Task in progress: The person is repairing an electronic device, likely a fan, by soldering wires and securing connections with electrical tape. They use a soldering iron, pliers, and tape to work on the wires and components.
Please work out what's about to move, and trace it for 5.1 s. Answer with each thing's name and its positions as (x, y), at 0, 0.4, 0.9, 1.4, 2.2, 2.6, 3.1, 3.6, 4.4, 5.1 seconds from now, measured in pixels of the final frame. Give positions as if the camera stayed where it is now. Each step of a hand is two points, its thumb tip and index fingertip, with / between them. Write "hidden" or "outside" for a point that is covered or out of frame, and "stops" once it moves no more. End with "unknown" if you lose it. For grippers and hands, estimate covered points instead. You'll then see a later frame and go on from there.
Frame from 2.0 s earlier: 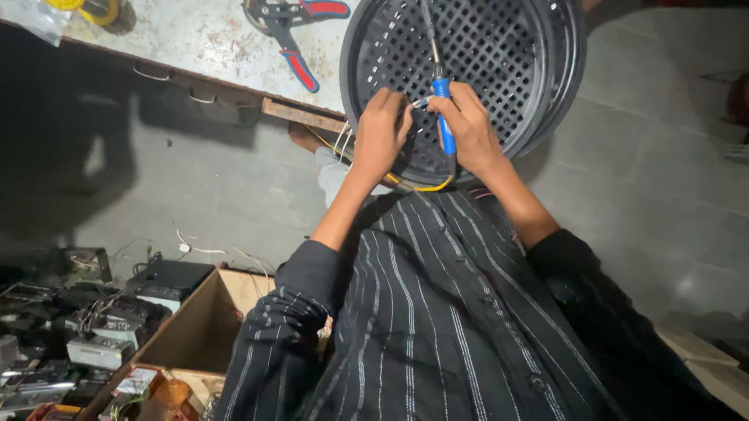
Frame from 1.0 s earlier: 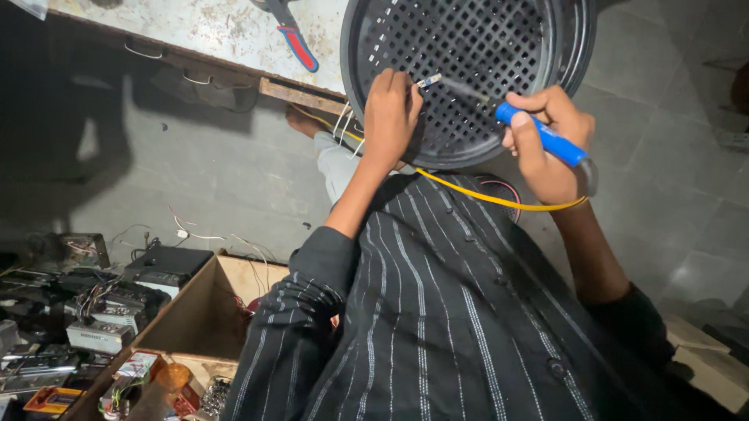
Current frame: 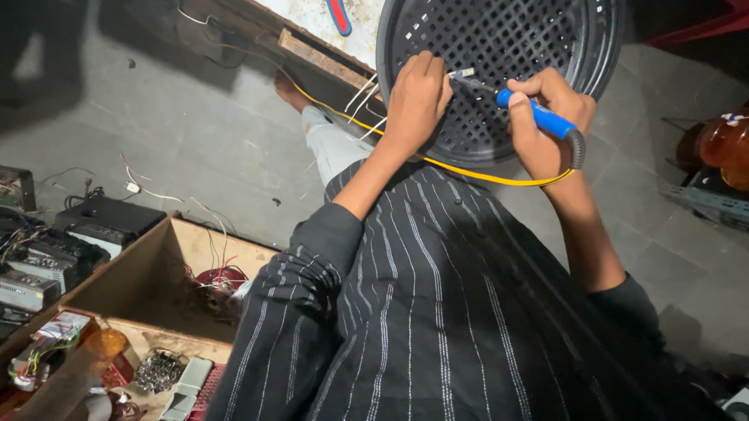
blue-handled soldering iron: (508, 99) (504, 99) (505, 96) (501, 90) (506, 93) (505, 91) (491, 110) (486, 117) (486, 116) (522, 110)
right hand: (519, 90)/(515, 93) (514, 90)/(513, 92) (514, 89)/(515, 91) (511, 85)/(513, 88) (516, 87)/(517, 89) (514, 86)/(515, 87) (489, 113)/(500, 104) (482, 125)/(494, 115) (483, 123)/(494, 115) (520, 112)/(527, 97)

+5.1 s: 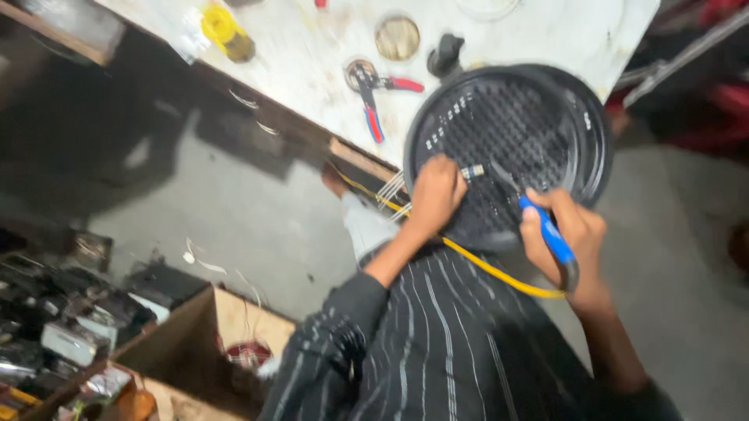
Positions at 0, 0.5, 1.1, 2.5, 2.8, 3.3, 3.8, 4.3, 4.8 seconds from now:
blue-handled soldering iron: (529, 207) (530, 214) (566, 197) (488, 166) (489, 166) (506, 173) (478, 185) (290, 166) (272, 122)
white wire with small LED bulb: (463, 174) (456, 169) (452, 167) (452, 170) (452, 170) (448, 167) (415, 192) (436, 189) (436, 189)
left hand: (461, 177)/(452, 177) (453, 170)/(445, 170) (450, 171)/(442, 171) (451, 172)/(447, 170) (450, 173)/(448, 169) (452, 172)/(447, 164) (426, 213)/(432, 212) (336, 196)/(340, 198) (326, 157)/(324, 144)
right hand: (527, 209)/(533, 197) (524, 202)/(530, 192) (513, 207)/(529, 190) (478, 183)/(474, 169) (479, 183)/(474, 169) (485, 185)/(484, 173) (440, 202)/(442, 176) (316, 175)/(314, 162) (302, 133)/(306, 124)

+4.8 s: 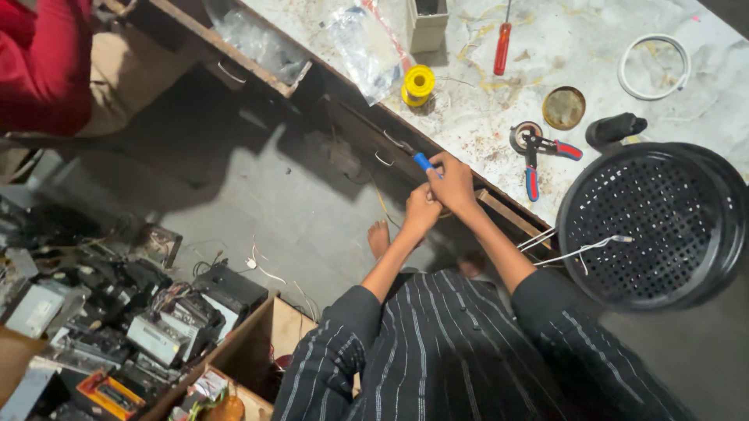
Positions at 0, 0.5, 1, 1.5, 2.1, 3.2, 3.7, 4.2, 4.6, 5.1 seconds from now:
blue-handled soldering iron: (421, 160) (413, 150) stops
white wire with small LED bulb: (580, 250) (580, 250) (580, 250) (573, 236) (600, 237) (583, 237) (587, 249) stops
clear plastic bag of zip ties: (369, 49) (369, 49) (369, 49) (369, 49) (369, 49) (369, 49) (369, 49) (366, 40) (375, 44) (359, 9)
left hand: (447, 193)/(443, 180) (449, 166)/(436, 159) (411, 158)/(404, 163) (484, 149)/(481, 146) (558, 232)/(562, 223) unknown
right hand: (428, 168)/(431, 160) (442, 186)/(446, 174) (553, 252)/(551, 239) (604, 226)/(608, 219) (620, 221)/(620, 217) (628, 206)/(625, 194) (592, 195)/(588, 184) (533, 201)/(532, 190) (533, 206)/(533, 197) (529, 196)/(527, 188)

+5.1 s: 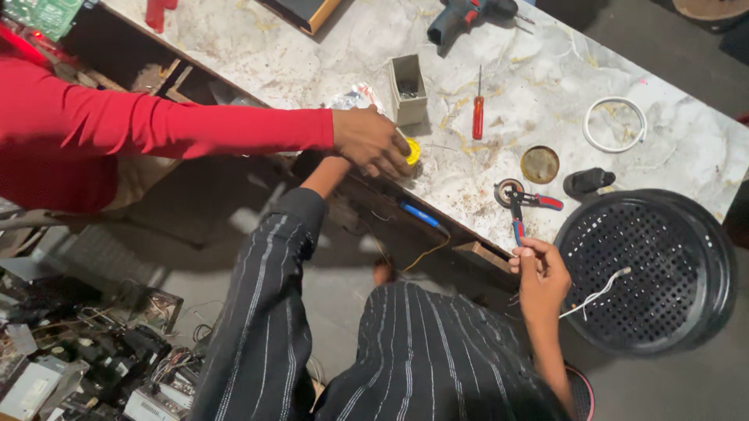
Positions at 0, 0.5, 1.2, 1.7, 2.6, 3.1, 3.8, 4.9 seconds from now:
clear plastic bag of zip ties: (357, 101) (373, 138) (354, 228) (413, 283) (432, 281) (524, 263) (580, 281) (351, 115)
left hand: (402, 118)/(421, 146) (368, 122)/(370, 116) (344, 228)/(333, 233) (404, 285)/(384, 272) (432, 286)/(412, 284) (511, 268)/(495, 245) (565, 270)/(542, 244) (332, 107)/(294, 104)
right hand: (526, 250)/(523, 242) (552, 255)/(549, 250) (458, 267)/(454, 254) (431, 293)/(428, 285) (440, 287)/(444, 282) (521, 277)/(526, 277) (580, 304)/(581, 303) (587, 277)/(589, 273)

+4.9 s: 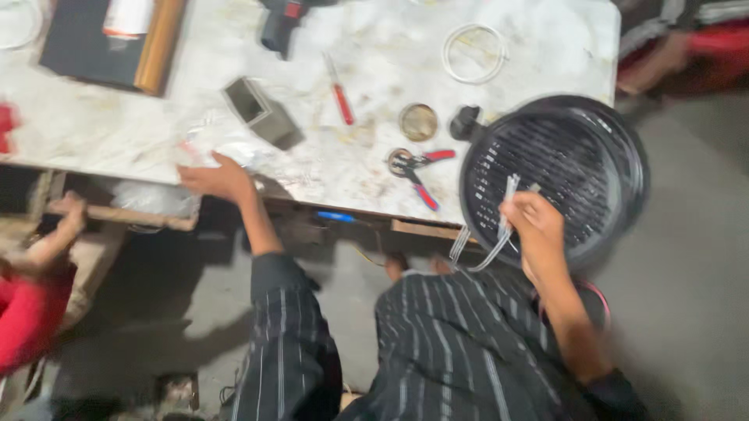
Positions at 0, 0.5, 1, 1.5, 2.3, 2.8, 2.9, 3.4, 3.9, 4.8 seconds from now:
round black perforated grille: (541, 189) (541, 189) (541, 189) (541, 189) (541, 189) (525, 185) (525, 186) (525, 189) (516, 188) (510, 190)
white zip tie: (510, 196) (511, 197) (518, 190) (562, 196) (552, 204) (541, 194) (542, 193) (537, 200) stops
white zip tie: hidden (510, 179) (506, 195) hidden hidden hidden hidden hidden hidden hidden
left hand: (212, 150)/(172, 164) (507, 185)/(508, 182) (505, 183)/(505, 184) (360, 164)/(354, 165) (486, 217)/(476, 215) (451, 207)/(435, 208) (450, 209)/(437, 211) (436, 197)/(461, 193) (444, 198)/(465, 195) (435, 200)/(458, 196)
right hand: (506, 207)/(508, 202) (512, 196)/(511, 191) (520, 188)/(518, 188) (561, 199)/(561, 173) (567, 202)/(576, 200) (554, 192)/(562, 191) (555, 191)/(562, 190) (548, 199)/(553, 195) (544, 202)/(549, 199) (543, 208)/(542, 202)

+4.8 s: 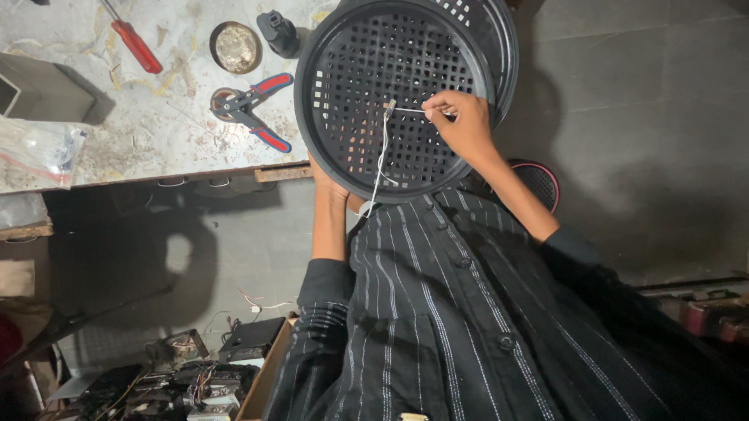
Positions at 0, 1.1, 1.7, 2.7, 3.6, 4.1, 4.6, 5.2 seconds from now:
white wire with small LED bulb: (382, 161) (382, 161) (382, 161) (376, 150) (376, 152) (367, 169) (378, 106) (379, 115)
white zip tie: (418, 110) (393, 108) (398, 105) (392, 97) (385, 98) (388, 87) (388, 79) (372, 89)
left hand: (318, 129)/(342, 118) (293, 138)/(315, 119) (370, 106)/(369, 94) (385, 97)/(385, 96) (384, 97)/(383, 94) (384, 93)/(382, 88) (376, 94)/(365, 88) (385, 100)/(375, 102)
right hand: (429, 111)/(427, 105) (407, 109)/(405, 105) (407, 109)/(411, 103) (397, 96)/(396, 90) (393, 97)/(391, 92) (392, 89)/(394, 86) (407, 70)/(401, 67) (382, 89)/(372, 82)

